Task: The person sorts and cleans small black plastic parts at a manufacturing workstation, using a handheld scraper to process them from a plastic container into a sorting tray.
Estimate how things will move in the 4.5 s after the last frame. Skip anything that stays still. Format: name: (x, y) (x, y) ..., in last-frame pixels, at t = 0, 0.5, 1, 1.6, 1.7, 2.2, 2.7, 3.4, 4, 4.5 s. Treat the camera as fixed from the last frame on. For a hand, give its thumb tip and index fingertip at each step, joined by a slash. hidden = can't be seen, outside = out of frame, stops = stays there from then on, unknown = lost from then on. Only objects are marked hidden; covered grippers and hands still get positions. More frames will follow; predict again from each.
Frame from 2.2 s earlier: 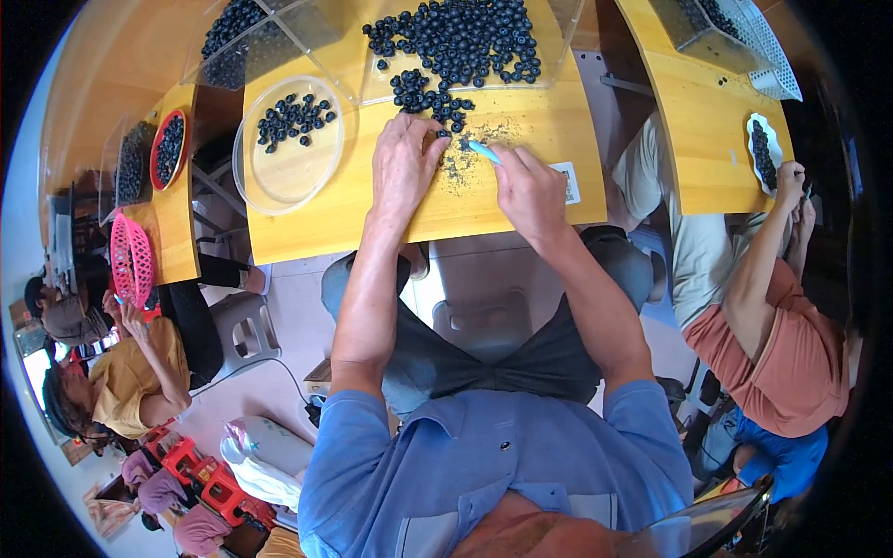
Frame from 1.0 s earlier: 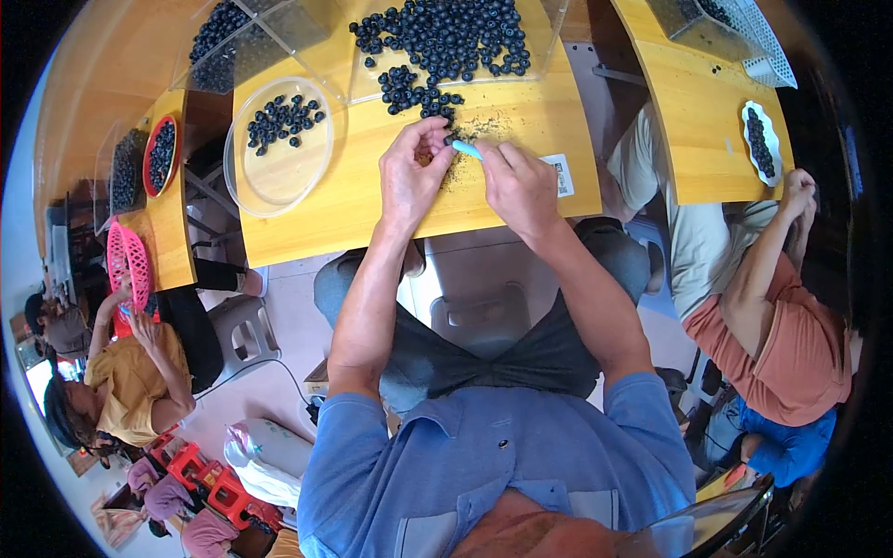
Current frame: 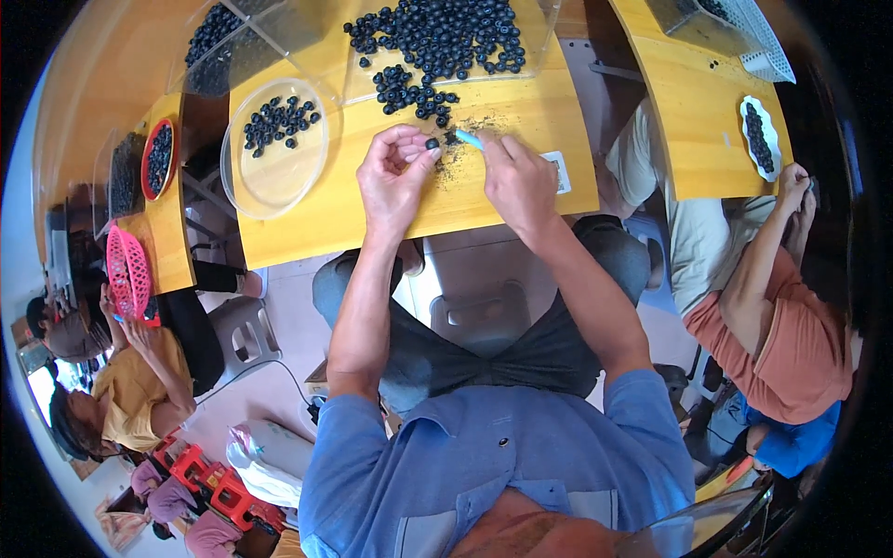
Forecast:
light blue handheld scraper: (469, 138) (467, 148) (467, 147) (467, 148) (467, 148) (463, 150) (464, 149) (465, 154) (465, 152) (458, 152)
left hand: (436, 152)/(417, 128) (440, 151)/(429, 135) (441, 151)/(432, 136) (438, 147)/(434, 132) (438, 146)/(433, 130) (444, 151)/(433, 126) (444, 154)/(433, 130) (443, 155)/(427, 137) (444, 154)/(431, 142) (436, 153)/(427, 153)

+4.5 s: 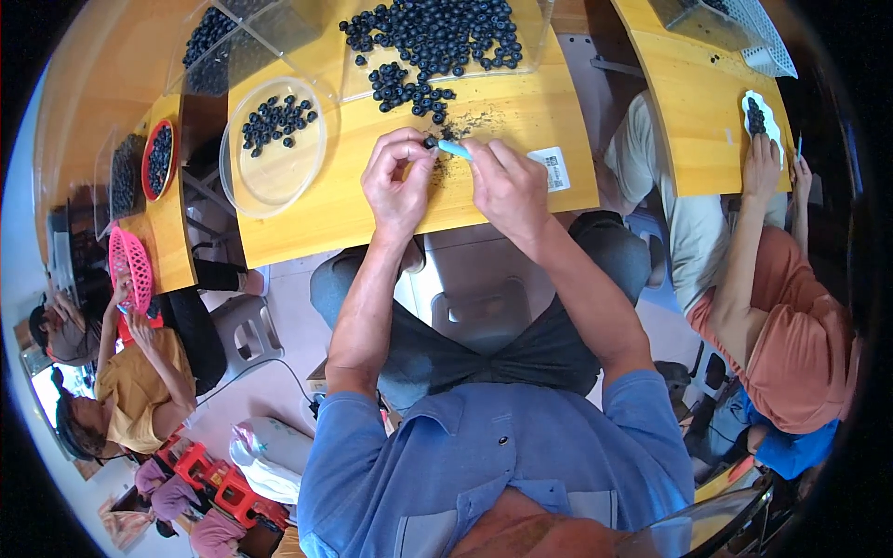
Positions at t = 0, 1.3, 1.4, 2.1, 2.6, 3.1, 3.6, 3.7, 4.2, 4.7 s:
light blue handheld scraper: (455, 149) (487, 132) (488, 131) (495, 136) (484, 137) (473, 144) (468, 143) (465, 142) (477, 133) (480, 133)
small black plastic part: hidden hidden hidden (440, 118) (448, 135) (451, 136) (446, 136) (444, 135) (440, 140) hidden
left hand: (433, 151)/(424, 150) (369, 124)/(361, 113) (393, 123)/(385, 110) (443, 123)/(440, 108) (451, 143)/(446, 123) (455, 144)/(446, 119) (449, 143)/(431, 118) (447, 143)/(427, 120) (443, 147)/(431, 127) (337, 129)/(328, 123)
right hand: (477, 159)/(469, 142) (493, 144)/(490, 129) (492, 141)/(490, 127) (499, 143)/(496, 128) (497, 147)/(493, 132) (489, 153)/(486, 139) (487, 151)/(481, 136) (484, 151)/(477, 136) (490, 145)/(487, 126) (493, 143)/(487, 128)

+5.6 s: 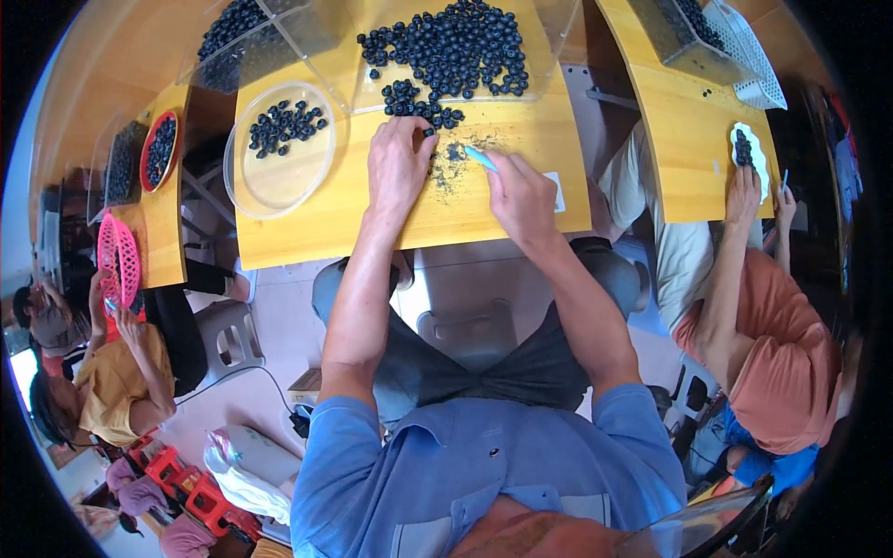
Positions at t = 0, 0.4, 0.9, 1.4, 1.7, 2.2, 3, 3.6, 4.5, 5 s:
small black plastic part: (428, 133) (442, 140) (452, 149) (452, 150) (450, 154) (436, 153) (444, 151) (451, 155) hidden hidden
left hand: (433, 138)/(424, 127) (445, 146)/(442, 133) (455, 157)/(449, 130) (454, 160)/(445, 132) (451, 164)/(439, 137) (441, 162)/(436, 144) (447, 161)/(440, 142) (450, 162)/(442, 136) (315, 135)/(305, 124) (402, 128)/(387, 120)

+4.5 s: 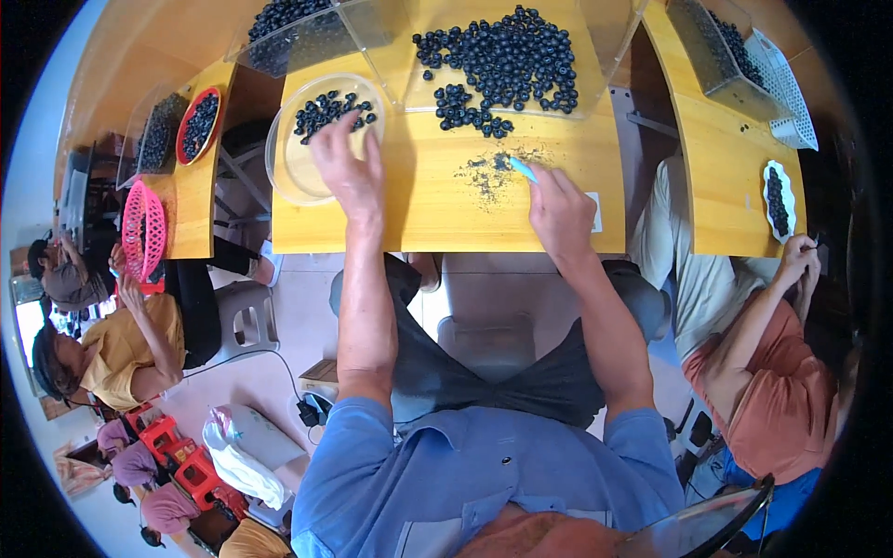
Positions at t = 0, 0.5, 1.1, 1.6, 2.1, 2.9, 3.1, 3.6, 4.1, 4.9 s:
small black plastic part: hidden hidden (482, 147) (484, 152) (495, 157) (497, 162) (496, 163) (491, 168) stops
left hand: (365, 128)/(356, 116) (451, 132)/(436, 122) (486, 156)/(476, 141) (492, 158)/(489, 143) (497, 164)/(495, 147) (498, 170)/(492, 141) (499, 171)/(485, 140) (491, 177)/(481, 154) (496, 176)/(494, 165) (493, 172)/(493, 158)

